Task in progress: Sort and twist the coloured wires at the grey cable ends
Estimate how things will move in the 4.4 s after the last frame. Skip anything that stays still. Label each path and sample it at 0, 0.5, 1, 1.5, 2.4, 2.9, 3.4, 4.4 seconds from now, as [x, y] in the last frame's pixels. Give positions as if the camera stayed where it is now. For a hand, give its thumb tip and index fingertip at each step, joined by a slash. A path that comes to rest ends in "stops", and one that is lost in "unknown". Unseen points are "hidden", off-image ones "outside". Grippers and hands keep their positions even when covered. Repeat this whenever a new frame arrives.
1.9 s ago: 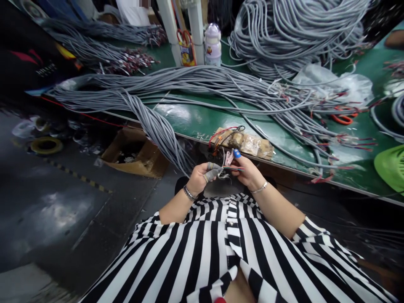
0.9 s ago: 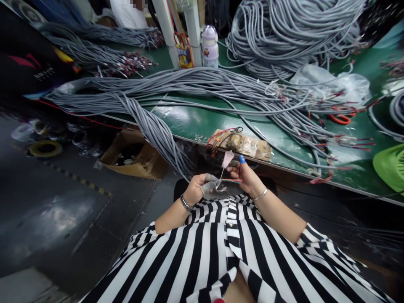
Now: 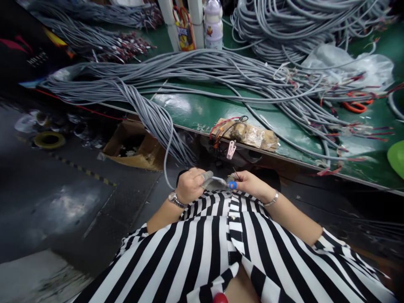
grey cable with coloured wire ends: [218, 183] [215, 179] [217, 186] [224, 190] [224, 182] [219, 157] [225, 160] [220, 184]
left hand: [209, 180]/[212, 176] [210, 184]/[212, 185] [210, 188]/[210, 189] [215, 196]/[220, 193] [216, 182]/[218, 184] [215, 161]/[218, 159] [223, 162]/[224, 161] [215, 186]/[219, 184]
right hand: [227, 185]/[230, 187] [231, 179]/[228, 172] [224, 186]/[217, 188] [225, 169]/[233, 174] [234, 159]/[243, 167] [232, 148]/[231, 157] [238, 136]/[235, 152] [245, 143]/[234, 157]

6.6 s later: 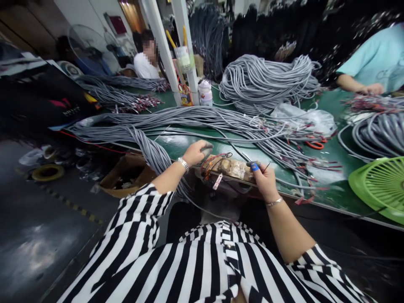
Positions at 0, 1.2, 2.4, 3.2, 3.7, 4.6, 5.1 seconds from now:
grey cable with coloured wire ends: hidden [224, 195] [159, 207] [155, 219] [163, 204] [167, 201] [167, 201]
left hand: [210, 151]/[213, 147] [204, 203]/[198, 204] [187, 205]/[195, 209] [203, 205]/[203, 204] [199, 203]/[200, 209] [193, 210]/[194, 215] [187, 202]/[190, 211]

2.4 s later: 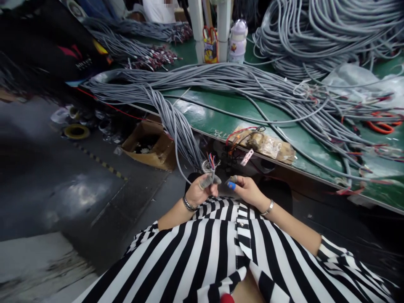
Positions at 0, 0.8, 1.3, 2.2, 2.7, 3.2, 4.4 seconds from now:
grey cable with coloured wire ends: [183, 175] [178, 185] [187, 173] [191, 170] stops
left hand: [212, 177]/[218, 181] [226, 179]/[226, 178] [224, 177]/[222, 182] [217, 183]/[218, 187] [212, 174]/[214, 183] [218, 183]/[220, 187] [216, 179]/[218, 185]
right hand: [227, 184]/[228, 188] [234, 176]/[235, 179] [238, 187]/[233, 187] [233, 186]/[234, 191] [241, 179]/[241, 179] [226, 177]/[227, 177] [230, 183]/[226, 174]

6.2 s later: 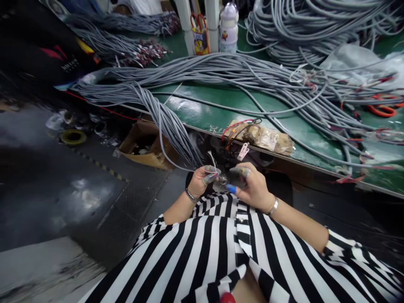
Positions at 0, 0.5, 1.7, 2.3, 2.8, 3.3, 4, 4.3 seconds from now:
left hand: [216, 176]/[217, 173] [214, 173]/[212, 169] [219, 175]/[220, 173] [227, 174]/[229, 171] [222, 170]/[223, 169] [224, 168]/[224, 167] [224, 177]/[227, 177] [222, 178]/[226, 179]
right hand: [228, 185]/[228, 172] [225, 197]/[230, 200] [249, 164]/[246, 175] [236, 167]/[238, 171] [237, 173]/[237, 174] [245, 182]/[241, 181] [238, 183]/[234, 179] [236, 180]/[235, 180]

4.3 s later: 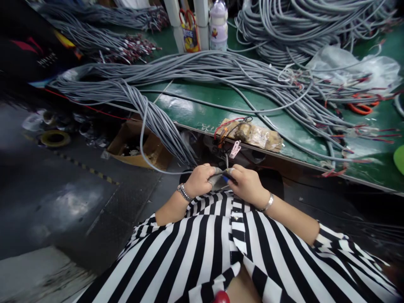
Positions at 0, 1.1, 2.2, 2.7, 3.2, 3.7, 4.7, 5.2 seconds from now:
grey cable with coloured wire ends: [167, 173] [168, 172] [174, 166] [169, 164] [171, 166] [174, 164] [172, 166] [176, 164]
left hand: [215, 177]/[219, 177] [217, 186]/[227, 172] [210, 175]/[212, 178] [210, 178]/[214, 176] [225, 160]/[224, 159] [232, 163]/[232, 162] [225, 169]/[225, 166] [231, 164]/[231, 162]
right hand: [229, 178]/[228, 178] [225, 181]/[229, 181] [222, 178]/[216, 168] [249, 155]/[248, 162] [241, 144]/[239, 155] [242, 139]/[239, 153] [241, 140]/[235, 152] [241, 141]/[239, 152]

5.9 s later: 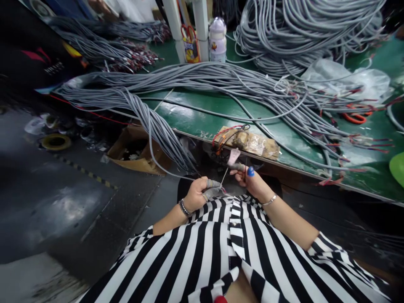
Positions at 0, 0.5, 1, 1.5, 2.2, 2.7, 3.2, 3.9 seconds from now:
left hand: [218, 190]/[220, 187] [220, 194]/[220, 193] [215, 185]/[217, 188] [222, 170]/[224, 168] [225, 172]/[226, 172] [220, 183]/[223, 182] [215, 184]/[215, 186] [223, 172]/[222, 175]
right hand: [247, 168]/[233, 170] [225, 189]/[223, 192] [245, 173]/[245, 175] [238, 150]/[236, 160] [239, 146]/[233, 161] [247, 151]/[235, 164] [241, 148]/[232, 160] [239, 147]/[230, 157]

